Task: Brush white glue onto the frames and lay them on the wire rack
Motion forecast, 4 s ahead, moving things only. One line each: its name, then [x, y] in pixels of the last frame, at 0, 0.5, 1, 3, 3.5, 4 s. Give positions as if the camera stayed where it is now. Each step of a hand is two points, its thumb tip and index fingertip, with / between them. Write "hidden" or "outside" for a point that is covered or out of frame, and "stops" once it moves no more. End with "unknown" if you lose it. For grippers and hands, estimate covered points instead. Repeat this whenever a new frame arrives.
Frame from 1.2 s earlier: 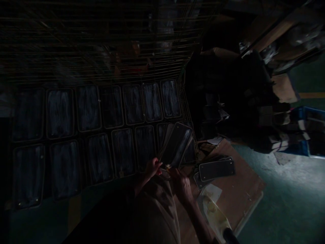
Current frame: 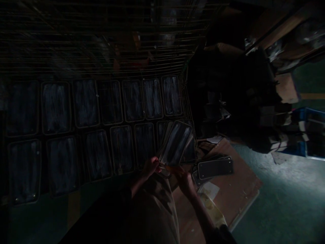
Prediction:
orange-handled glue brush: [172, 168] [185, 135] [186, 145] hidden hidden [209, 214]
dark rectangular frame panel: [176, 144] [175, 146] [176, 147] [98, 155] [93, 156] [93, 156]
left hand: [160, 162]/[159, 163] [162, 161]/[159, 162] [162, 161]/[159, 162] [79, 184]/[85, 179] unknown
right hand: [176, 171]/[172, 167] [187, 141]/[182, 136] [190, 152]/[186, 148] unknown

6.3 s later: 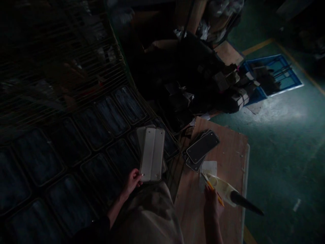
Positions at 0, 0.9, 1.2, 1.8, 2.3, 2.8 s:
orange-handled glue brush: [211, 187] [161, 148] [155, 179] [153, 134] [144, 178] [157, 136]
right hand: [216, 188]/[213, 189] [165, 156]/[161, 153] [158, 187]/[155, 187] [155, 138]/[152, 135] [150, 183]/[144, 182] [160, 142]/[157, 138]

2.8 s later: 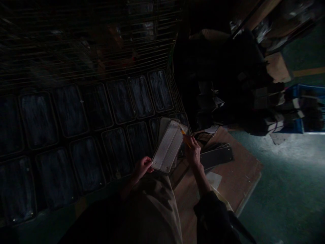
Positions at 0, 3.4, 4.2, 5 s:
orange-handled glue brush: [184, 134] [186, 138] [174, 157] [172, 138]
light grey rectangular frame panel: [169, 147] [99, 105] stops
right hand: [186, 141]/[183, 136] [189, 149]/[184, 141] [178, 166]/[172, 161] [175, 142]/[171, 138]

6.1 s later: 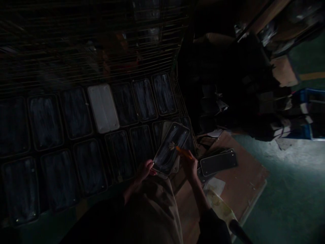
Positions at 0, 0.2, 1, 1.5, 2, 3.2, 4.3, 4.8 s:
orange-handled glue brush: [179, 150] [186, 137] [179, 138] [183, 134] [168, 167] [171, 164] hidden hidden
dark rectangular frame panel: [171, 148] [170, 149] [171, 148] [169, 150] [171, 148] [171, 149] [154, 136] [128, 103]
left hand: [154, 162]/[154, 163] [155, 163]/[154, 163] [155, 163]/[154, 164] [155, 162]/[154, 163] [155, 162]/[154, 164] [155, 165]/[155, 163] [131, 148]/[135, 146] [119, 120]/[119, 117]
right hand: [182, 154]/[180, 152] [189, 144]/[186, 139] [181, 141]/[177, 137] [184, 141]/[180, 135] [170, 180]/[166, 172] [174, 175]/[171, 169] unknown

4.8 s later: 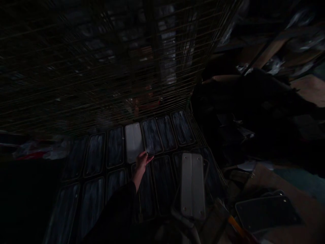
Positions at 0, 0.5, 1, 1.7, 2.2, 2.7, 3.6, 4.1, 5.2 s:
orange-handled glue brush: hidden outside outside outside outside outside [204, 172] [193, 222] [187, 214]
left hand: [147, 153]/[146, 149] [163, 179]/[159, 178] [190, 214]/[181, 209] unknown

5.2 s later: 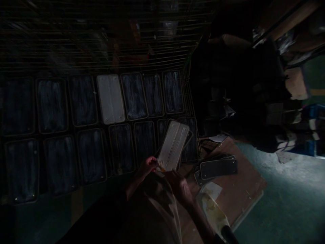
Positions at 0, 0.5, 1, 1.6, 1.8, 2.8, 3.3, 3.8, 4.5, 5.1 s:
orange-handled glue brush: [164, 170] [187, 132] [176, 175] [168, 176] [176, 175] [189, 159] [195, 151] [191, 146] [191, 142] [180, 159]
light grey rectangular frame panel: [173, 145] [173, 146] [173, 146] [173, 146] [174, 146] [157, 154] [119, 153] [118, 150] stops
left hand: [158, 164]/[157, 162] [159, 164]/[157, 162] [159, 164]/[157, 162] [159, 164]/[157, 161] [159, 165]/[158, 161] [138, 173]/[143, 167] [105, 174]/[107, 171] [130, 174]/[130, 174] [155, 164]/[152, 162] [159, 162]/[154, 162]
right hand: [169, 178]/[164, 175] [189, 141]/[184, 135] [182, 179]/[176, 175] [174, 187]/[169, 182] [181, 181]/[177, 176] unknown

